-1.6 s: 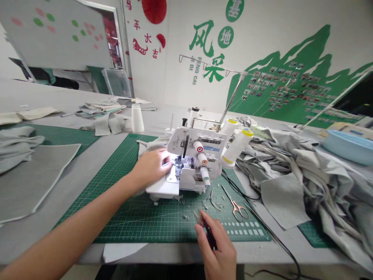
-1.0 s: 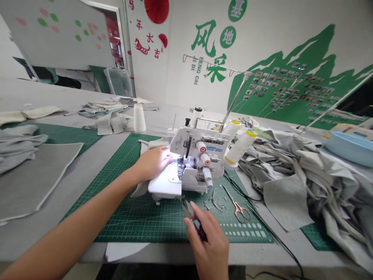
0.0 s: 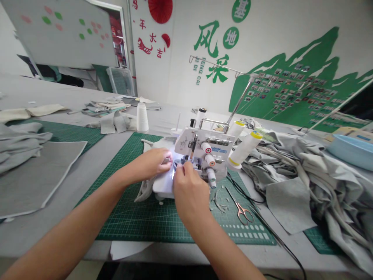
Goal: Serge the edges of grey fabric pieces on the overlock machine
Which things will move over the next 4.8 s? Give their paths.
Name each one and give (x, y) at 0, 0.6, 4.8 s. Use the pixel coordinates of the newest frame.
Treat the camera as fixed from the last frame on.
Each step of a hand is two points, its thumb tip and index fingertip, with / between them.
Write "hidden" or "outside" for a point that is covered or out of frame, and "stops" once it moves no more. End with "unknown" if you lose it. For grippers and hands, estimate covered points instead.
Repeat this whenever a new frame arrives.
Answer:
dark-handled thread snips: (177, 167) (179, 168) (237, 224)
grey fabric piece: (150, 168) (148, 167) (35, 160)
right hand: (184, 174)/(180, 175) (185, 172)/(182, 173) (274, 153)/(273, 151)

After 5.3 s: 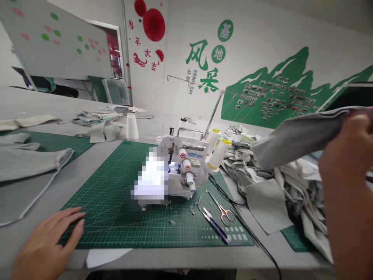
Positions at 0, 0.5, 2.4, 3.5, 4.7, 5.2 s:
grey fabric piece: (240, 186) (174, 262) (120, 220) (116, 265) (118, 232) (108, 222)

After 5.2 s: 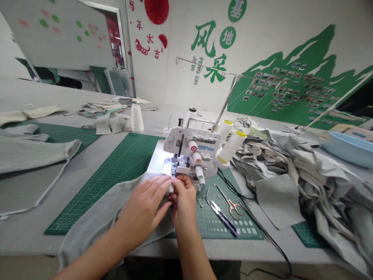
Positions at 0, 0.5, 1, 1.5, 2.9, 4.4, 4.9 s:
grey fabric piece: (119, 214) (120, 214) (120, 214) (120, 213) (123, 209) (127, 201) (129, 197)
left hand: (169, 199)/(175, 181) (170, 195)/(176, 179) (166, 195)/(177, 179) (167, 195)/(176, 178) (159, 210)/(169, 189) (161, 200)/(168, 180) (162, 190)/(168, 175)
right hand: (173, 177)/(178, 180) (179, 189)/(174, 191) (171, 198)/(165, 203) (172, 198)/(166, 205) (172, 200)/(170, 209) (166, 202)/(163, 211) (165, 204)/(163, 214)

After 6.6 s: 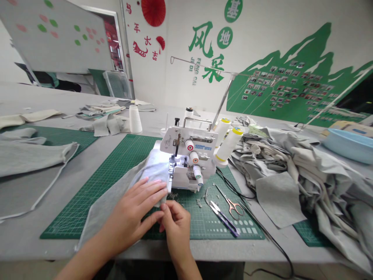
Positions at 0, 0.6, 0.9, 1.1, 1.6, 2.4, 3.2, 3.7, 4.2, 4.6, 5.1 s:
grey fabric piece: (129, 193) (132, 192) (132, 192) (132, 192) (133, 190) (133, 187) (133, 187) (131, 189) (129, 191) (126, 200) (126, 203)
left hand: (159, 210)/(170, 192) (155, 209)/(168, 196) (156, 209)/(170, 195) (157, 208)/(170, 193) (155, 204)/(170, 189) (160, 200)/(169, 183) (162, 191)/(169, 174) (162, 185)/(170, 170) (165, 181)/(169, 170) (166, 124)/(176, 137) (177, 121)/(182, 132)
right hand: (162, 203)/(156, 213) (163, 202)/(154, 206) (165, 201)/(157, 204) (167, 201)/(159, 202) (163, 206)/(167, 186) (166, 206)/(170, 190) (167, 206)/(166, 201) (137, 224)/(129, 205) (130, 217)/(128, 195) (128, 224)/(130, 196) (128, 225)/(131, 196)

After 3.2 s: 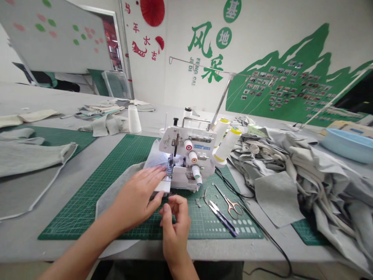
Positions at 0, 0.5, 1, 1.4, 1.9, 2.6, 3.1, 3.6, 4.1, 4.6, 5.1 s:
grey fabric piece: (131, 187) (129, 189) (128, 191) (125, 200) (125, 203) (125, 204) (124, 205) (119, 211) (124, 224) (130, 231) (132, 228)
left hand: (161, 191)/(168, 174) (161, 185)/(169, 170) (164, 181)/(168, 169) (164, 124)/(174, 137) (176, 121)/(181, 132) (176, 124)/(177, 132) (177, 123)/(178, 130) (160, 169)/(165, 167) (160, 197)/(166, 177) (171, 208)/(172, 179) (177, 208)/(171, 176)
right hand: (166, 206)/(165, 201) (136, 224)/(128, 205) (128, 217)/(127, 195) (127, 224)/(129, 196) (126, 225)/(129, 196) (126, 226)/(129, 196) (126, 225)/(129, 196) (128, 225)/(130, 197) (142, 231)/(135, 211) (154, 225)/(146, 230) (169, 223)/(171, 211)

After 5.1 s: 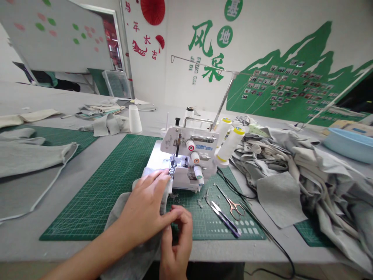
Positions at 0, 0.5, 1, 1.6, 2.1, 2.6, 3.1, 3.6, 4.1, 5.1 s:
grey fabric piece: (134, 230) (132, 228) (135, 222) (134, 223) (135, 227) (136, 226) (135, 226) (137, 225) (138, 219) (138, 216)
left hand: (179, 210)/(173, 177) (172, 191)/(163, 162) (160, 130)/(173, 127) (162, 133)/(169, 125) (162, 200)/(170, 185) (163, 202)/(170, 185) (164, 202)/(170, 185) (165, 203)/(171, 183) (158, 219)/(166, 198) (163, 217)/(168, 191)
right hand: (172, 225)/(173, 212) (163, 205)/(161, 188) (162, 206)/(163, 187) (164, 206)/(164, 187) (168, 205)/(174, 189) (149, 246)/(147, 259) (152, 245)/(147, 255) (153, 244)/(148, 253) stops

